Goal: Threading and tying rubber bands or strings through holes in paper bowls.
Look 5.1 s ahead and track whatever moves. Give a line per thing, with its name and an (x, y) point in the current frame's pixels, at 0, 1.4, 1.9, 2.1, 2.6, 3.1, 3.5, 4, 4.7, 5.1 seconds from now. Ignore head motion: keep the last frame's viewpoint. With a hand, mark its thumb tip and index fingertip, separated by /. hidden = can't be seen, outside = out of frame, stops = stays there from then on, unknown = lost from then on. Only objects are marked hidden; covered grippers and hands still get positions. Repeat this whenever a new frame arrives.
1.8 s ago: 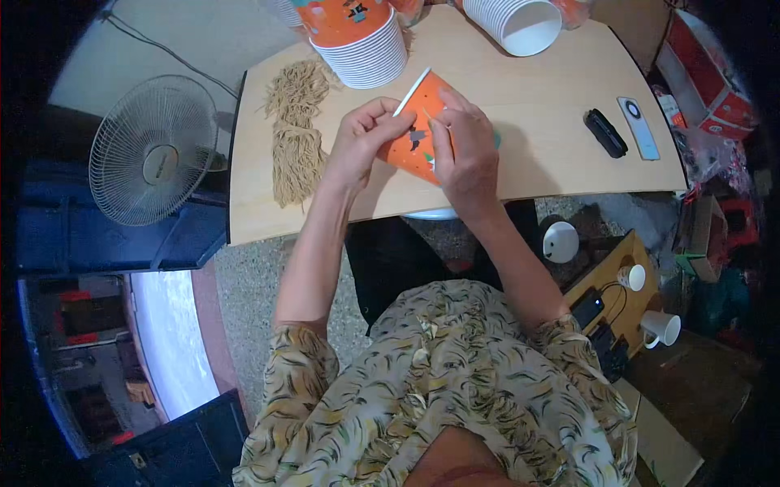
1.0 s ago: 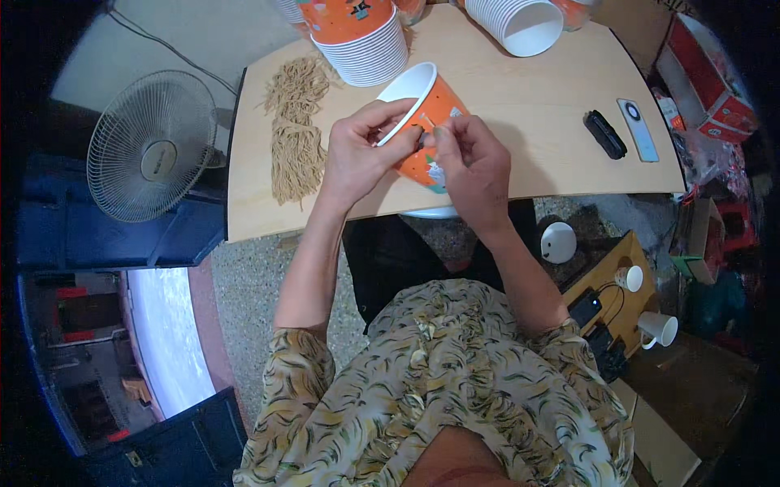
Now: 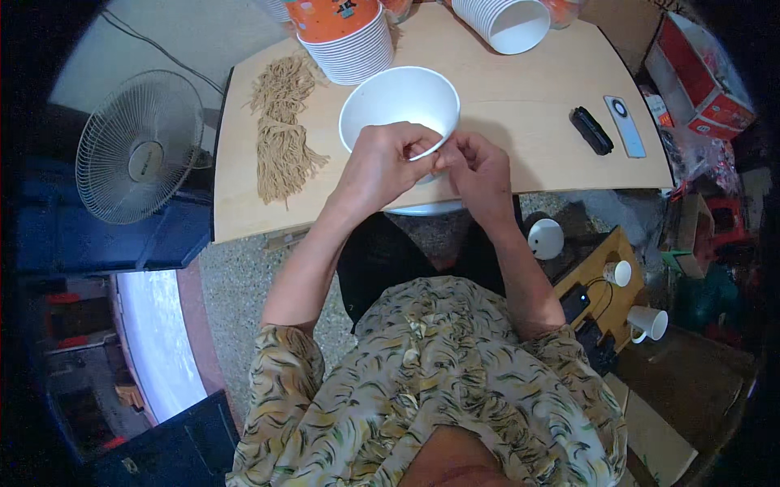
orange paper bowl with white inside: (400, 119) (373, 117) (389, 126) stops
single tan string: (441, 151) (459, 110) (475, 100) (482, 146) (522, 160) (532, 169) (474, 121) (465, 125) (454, 126) (454, 127)
left hand: (434, 158)/(437, 139) (424, 117)/(423, 102) (470, 100)/(468, 119) (463, 99)/(461, 116) (471, 95)/(481, 119) (465, 119)/(472, 121) (459, 134)/(466, 122) (455, 136)/(452, 121) (441, 122)/(445, 117) (444, 127)/(447, 122)
right hand: (445, 150)/(442, 152) (480, 93)/(476, 89) (485, 91)/(478, 84) (496, 88)/(480, 88) (499, 100)/(495, 100) (502, 102)/(499, 110) (482, 107)/(474, 120) (469, 116)/(469, 128) (463, 136)/(468, 125) (463, 134)/(468, 129)

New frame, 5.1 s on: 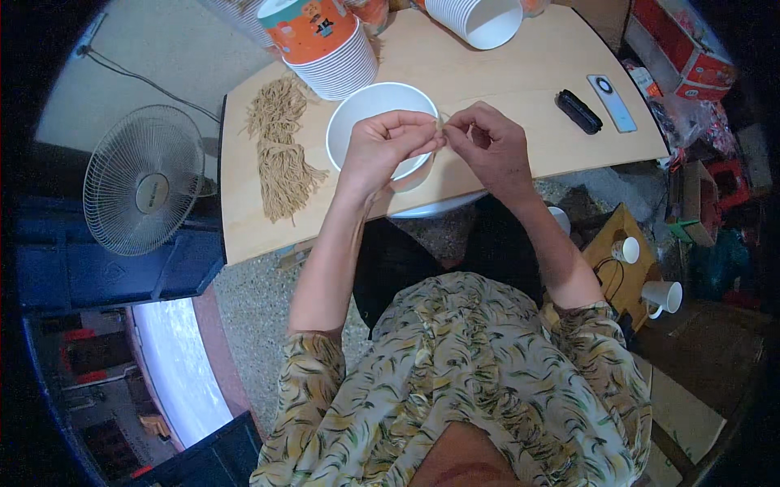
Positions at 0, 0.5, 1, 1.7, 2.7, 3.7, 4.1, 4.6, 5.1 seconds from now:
single tan string: (440, 127) (441, 126) (445, 130) (440, 133) (439, 132) (444, 134) (444, 133) (440, 134) (442, 145)
right hand: (450, 132)/(454, 126) (449, 128)/(449, 127) (452, 129)/(450, 135) (447, 131)/(442, 127) (446, 131)/(439, 126) (458, 123)/(452, 126) (458, 132)/(451, 129) (447, 144)/(447, 135) (447, 130)/(437, 126)

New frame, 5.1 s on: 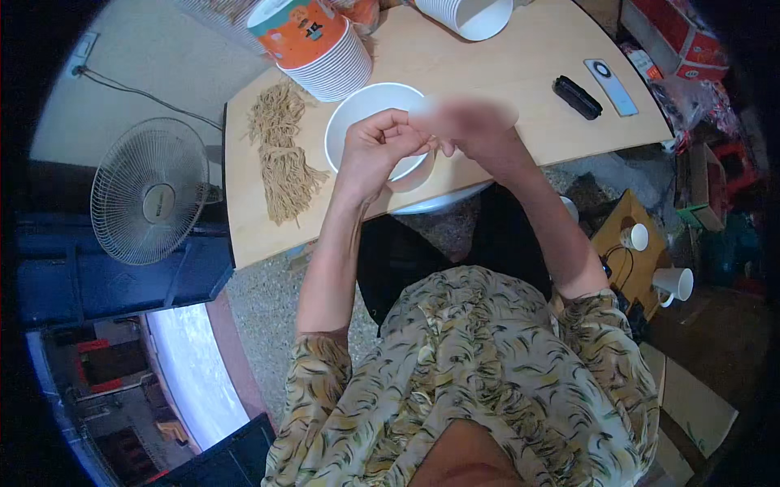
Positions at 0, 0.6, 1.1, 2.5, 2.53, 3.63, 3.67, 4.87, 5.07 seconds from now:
single tan string: (435, 139) (437, 130) (439, 123) (444, 118) (444, 118) (448, 117) (448, 117) (477, 133) (494, 141)
left hand: (423, 135)/(425, 128) (424, 134)/(425, 127) (427, 132)/(425, 109) (433, 131)/(430, 100) (432, 130)/(429, 99) (431, 123)/(435, 117) (431, 123)/(435, 118) (430, 150)/(429, 142) (433, 163)/(429, 155)
right hand: (439, 124)/(429, 120) (441, 121)/(432, 121) (445, 113)/(440, 118) (458, 109)/(450, 117) (460, 107)/(451, 115) (463, 114)/(458, 118) (460, 114)/(456, 116) (534, 134)/(530, 137) (581, 129)/(575, 125)

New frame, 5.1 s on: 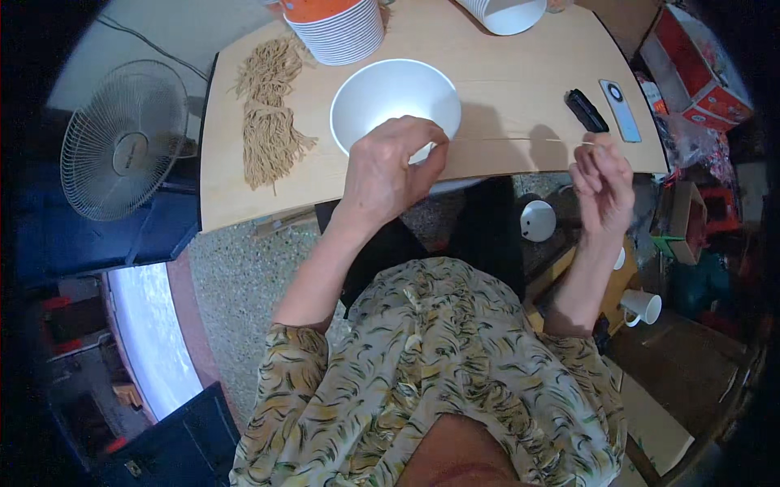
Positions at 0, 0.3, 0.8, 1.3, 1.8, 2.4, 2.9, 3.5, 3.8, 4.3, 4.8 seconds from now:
orange paper bowl with white inside: (396, 113) (396, 111) (381, 88) (380, 85) (380, 85) (380, 85) (380, 85) (357, 92) (353, 101) (362, 107) (367, 109)
single tan string: (512, 140) (519, 137) (495, 112) (468, 89) (453, 121) (412, 171) (413, 170) (331, 65) (334, 67) (364, 104) (390, 72)
left hand: (441, 149)/(439, 140) (437, 156)/(435, 145) (412, 131)/(414, 104) (464, 165)/(471, 157) (402, 190)/(404, 185) (392, 172)/(396, 169) (385, 170)/(385, 171) (338, 112)/(333, 101) (333, 109)/(336, 99) (350, 114)/(352, 89) (362, 134)/(371, 116)
right hand: (601, 150)/(595, 144) (638, 147)/(632, 149) (595, 128)/(572, 91) (502, 115)/(485, 96) (472, 138)/(478, 111) (419, 179)/(417, 169) (433, 167)/(432, 165) (381, 102)/(376, 82) (383, 107)/(389, 100) (377, 118)/(388, 121) (389, 129)/(396, 130)

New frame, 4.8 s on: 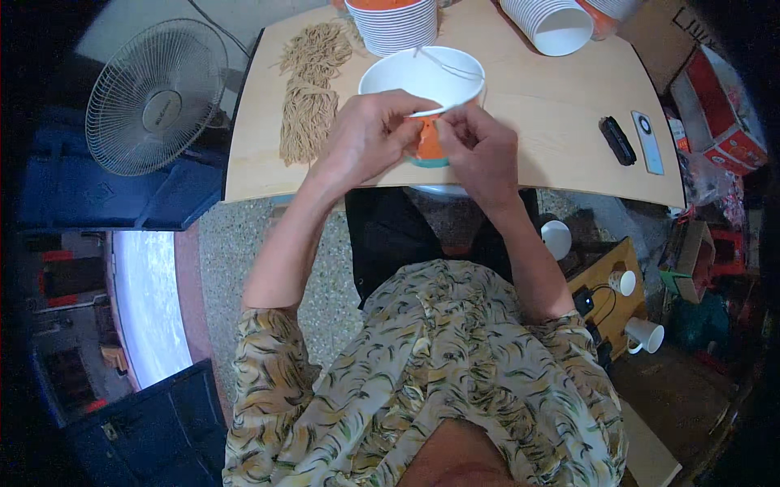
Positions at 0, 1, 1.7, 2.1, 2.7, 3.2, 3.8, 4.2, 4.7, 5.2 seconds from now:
orange paper bowl with white inside: (423, 102) (433, 107) (433, 107) (433, 107) (433, 107) (433, 107) (433, 107) (433, 107) (452, 93) (459, 98)
single tan string: (453, 71) (437, 77) (433, 93) (447, 98) (451, 104) (449, 95) (468, 87) (434, 118) (434, 109) (423, 109)
left hand: (418, 124)/(428, 109) (432, 114)/(435, 91) (427, 120)/(435, 97) (431, 135)/(436, 112) (433, 139)/(435, 116) (424, 143)/(434, 117) (419, 135)/(425, 135) (418, 132)/(422, 129) (422, 120)/(423, 112) (418, 119)/(415, 108)
right hand: (444, 124)/(451, 126) (437, 124)/(429, 114) (461, 101)/(465, 104) (450, 123)/(450, 126) (460, 131)/(465, 132) (453, 130)/(455, 126) (456, 129)/(457, 130) (445, 115)/(441, 112) (439, 94)/(434, 98) (427, 101)/(427, 108)

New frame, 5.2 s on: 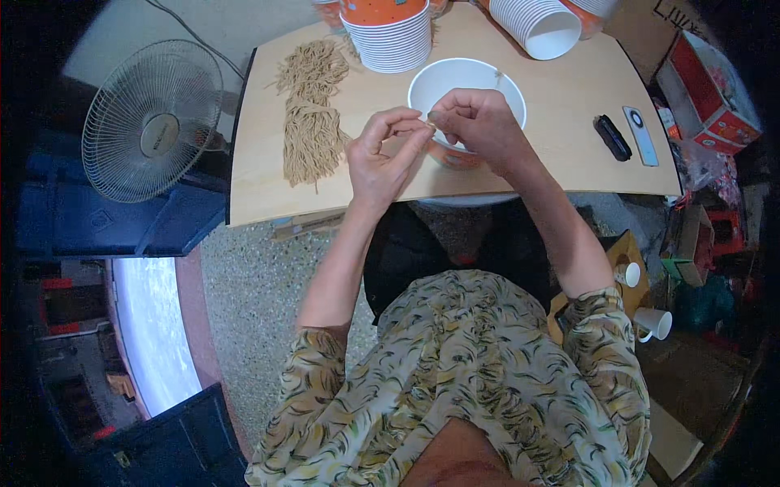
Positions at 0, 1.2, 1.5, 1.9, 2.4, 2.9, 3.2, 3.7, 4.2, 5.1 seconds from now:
single tan string: (431, 124) (444, 118) (443, 120) (446, 121) (447, 120) (445, 120) (446, 120) (451, 121) stops
left hand: (427, 134)/(425, 123) (436, 126)/(437, 125) (434, 125)/(436, 123) (434, 124)/(438, 122) (440, 128)/(440, 126) (438, 124)/(438, 121) (440, 124)/(439, 120) (445, 130)/(446, 123) stops
right hand: (435, 116)/(435, 122) (449, 133)/(454, 126) (453, 128)/(456, 125) (452, 125)/(453, 124) (451, 126)/(455, 124) (453, 123)/(456, 124) (450, 124)/(451, 126) (456, 122)/(456, 123) (455, 113)/(447, 113) (456, 130)/(452, 128)

